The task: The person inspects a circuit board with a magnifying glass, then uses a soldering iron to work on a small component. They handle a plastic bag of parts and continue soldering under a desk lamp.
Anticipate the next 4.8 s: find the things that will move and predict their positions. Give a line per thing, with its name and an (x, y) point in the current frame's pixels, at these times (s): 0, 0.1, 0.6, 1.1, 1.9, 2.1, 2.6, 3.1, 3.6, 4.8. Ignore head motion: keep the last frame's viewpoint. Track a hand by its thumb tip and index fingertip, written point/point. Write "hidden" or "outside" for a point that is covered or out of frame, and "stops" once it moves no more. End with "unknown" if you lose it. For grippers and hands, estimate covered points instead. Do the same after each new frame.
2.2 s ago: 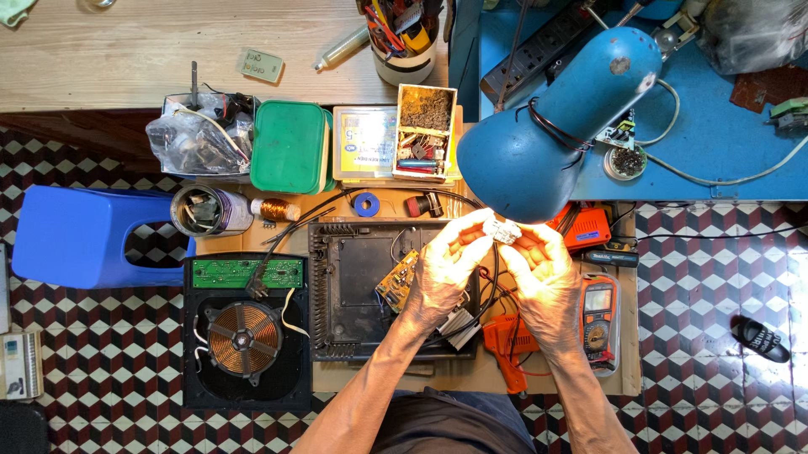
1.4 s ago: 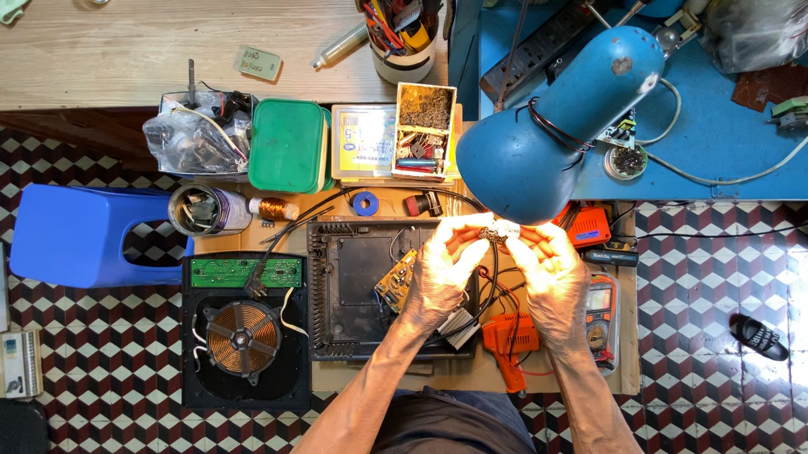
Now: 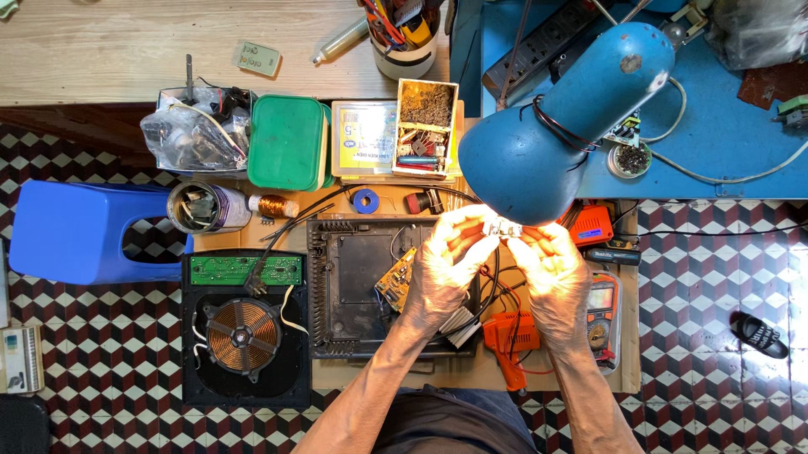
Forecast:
small circuit board: (502, 228) (502, 228) (501, 229) (493, 232) (491, 229) (492, 229) (488, 230) (486, 233) (480, 234) (488, 234)
left hand: (494, 244)/(485, 213) (492, 243)/(484, 212) (493, 247)/(487, 213) (484, 243)/(485, 217) (472, 228)/(479, 210) (473, 229)/(480, 213) (467, 225)/(474, 218) (465, 227)/(474, 216) (463, 221)/(482, 226) (470, 222)/(493, 250)
right hand: (515, 247)/(524, 219) (518, 245)/(523, 218) (518, 238)/(513, 224) (516, 238)/(505, 229) (520, 236)/(509, 224) (513, 240)/(504, 223) (509, 236)/(501, 226) (502, 239)/(497, 223) (505, 238)/(501, 224) (506, 237)/(505, 222)

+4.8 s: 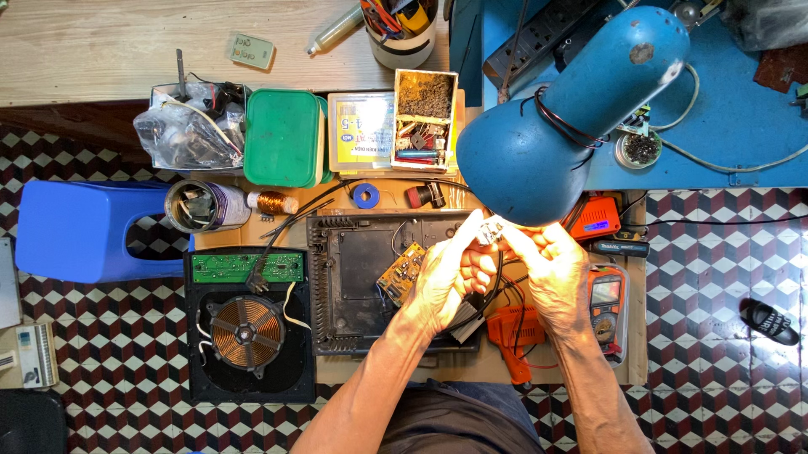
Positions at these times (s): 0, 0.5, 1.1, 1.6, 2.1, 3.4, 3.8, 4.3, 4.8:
left hand: (471, 220)/(495, 247) (487, 237)/(492, 224) (494, 245)/(488, 215) (496, 245)/(487, 222) (491, 248)/(483, 227) (484, 248)/(482, 225) (488, 247)/(485, 223) (484, 252)/(477, 227) (480, 250)/(479, 224)
right hand: (509, 234)/(508, 219) (520, 233)/(514, 218) (515, 233)/(510, 221) (508, 237)/(503, 220) (502, 239)/(504, 225) (489, 249)/(491, 225) (508, 236)/(504, 224) stops

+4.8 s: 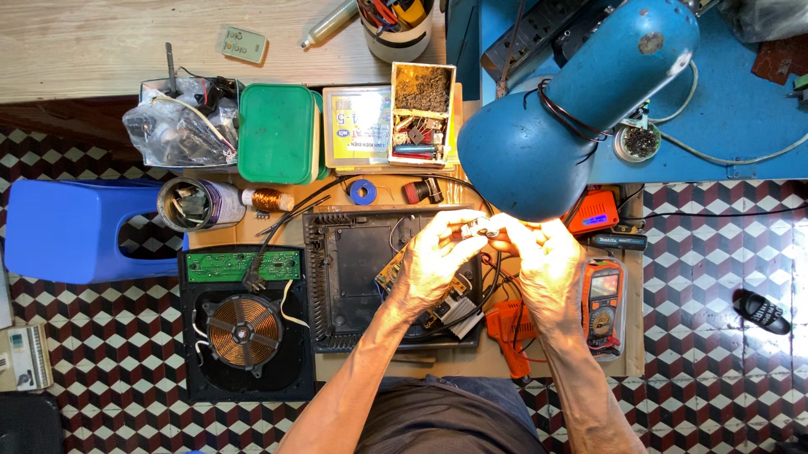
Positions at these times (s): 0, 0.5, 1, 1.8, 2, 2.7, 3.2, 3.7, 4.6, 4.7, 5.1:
left hand: (479, 244)/(478, 217) (480, 245)/(476, 216) (480, 246)/(475, 220) (453, 224)/(473, 206) (455, 224)/(471, 214) (474, 232)/(494, 228) (479, 229)/(494, 220) (473, 231)/(482, 211) (463, 223)/(484, 216) (463, 224)/(483, 218) (464, 226)/(485, 222)
right hand: (510, 223)/(506, 211) (515, 220)/(508, 208) (515, 217)/(506, 206) (498, 226)/(487, 214) (496, 225)/(477, 219) (491, 250)/(489, 242) (495, 252)/(506, 236) (499, 246)/(511, 230) (505, 231)/(509, 217) (504, 231)/(506, 217) (514, 233)/(507, 226)

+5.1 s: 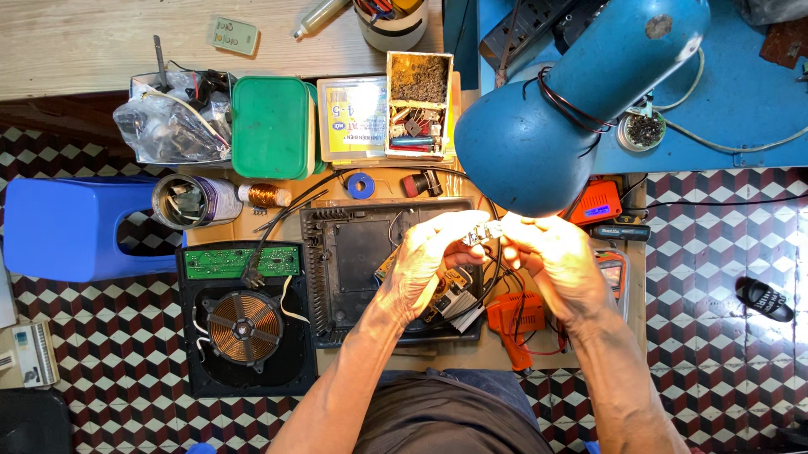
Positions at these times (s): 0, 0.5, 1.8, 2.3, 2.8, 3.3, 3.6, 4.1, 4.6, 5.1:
small circuit board: (482, 233) (494, 235) (493, 252) (493, 258) (497, 257) (505, 245) (505, 248) (496, 258) (484, 302) (481, 296)
left hand: (463, 221)/(485, 217) (480, 229)/(488, 219) (492, 244)/(502, 237) (488, 243)/(504, 244) (497, 258)/(494, 249) (501, 262)/(504, 252) (498, 260)/(501, 252) (491, 262)/(496, 270) (483, 278)/(494, 292) (482, 293)/(490, 300)
right hand: (515, 227)/(508, 220) (516, 224)/(507, 225) (522, 234)/(523, 222) (514, 242)/(510, 228) (513, 254)/(506, 241) (524, 252)/(514, 248) (528, 249)/(511, 246) (509, 260)/(498, 249) (510, 277)/(503, 269) (505, 289)/(504, 279)

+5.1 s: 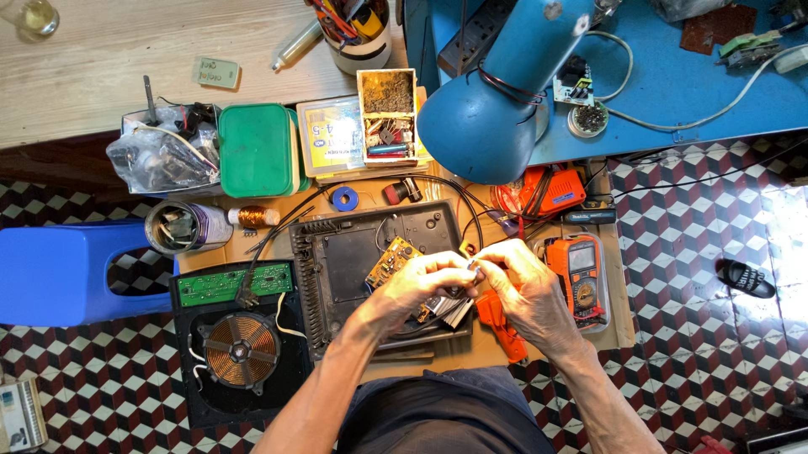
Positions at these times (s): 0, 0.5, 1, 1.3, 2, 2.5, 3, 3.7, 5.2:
small circuit board: (465, 277) (482, 292) (443, 262) (380, 272) (310, 291) (313, 304) (339, 257) (460, 225) (479, 225)
small white strip: (476, 265) (533, 230) (487, 240) (458, 240) (420, 234) (375, 192) stops
left hand: (465, 275)/(474, 283) (483, 298)/(488, 307) (438, 259)/(452, 251) (364, 269)/(382, 253) (301, 300)/(297, 278) (305, 311)/(305, 291) (342, 270)/(338, 249) (472, 227)/(469, 209) (478, 228)/(481, 222)
right hand: (485, 267)/(483, 259) (541, 241)/(538, 236) (506, 247)/(498, 241) (481, 247)/(468, 241) (420, 242)/(415, 239) (365, 186)/(360, 184) (405, 245)/(396, 253) (491, 218)/(478, 214) (497, 221)/(492, 212)

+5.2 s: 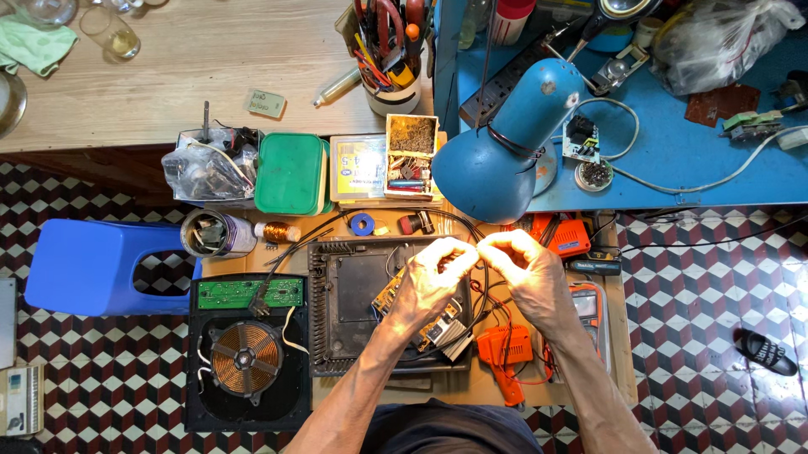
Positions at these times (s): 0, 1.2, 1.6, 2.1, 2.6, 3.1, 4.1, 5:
small circuit board: (470, 256) (470, 256) (464, 250) (467, 251) (475, 265) (466, 263) (384, 310) (420, 342)
orange multimeter: (586, 322) (586, 322) (586, 322) (586, 322) (586, 322) (586, 322) (587, 316) (626, 305)
left hand: (468, 259)/(473, 254) (460, 250)/(470, 244) (469, 253)/(463, 247) (471, 254)/(467, 250) (471, 263)/(468, 258) (468, 269)/(469, 265) (390, 310)/(397, 304) (422, 347)/(422, 335)
right hand: (485, 253)/(482, 245) (485, 247)/(477, 246) (485, 246)/(477, 244) (487, 248)/(488, 244) (490, 252)/(481, 251) (484, 262)/(486, 259) (579, 341)/(619, 333) (624, 332)/(633, 305)

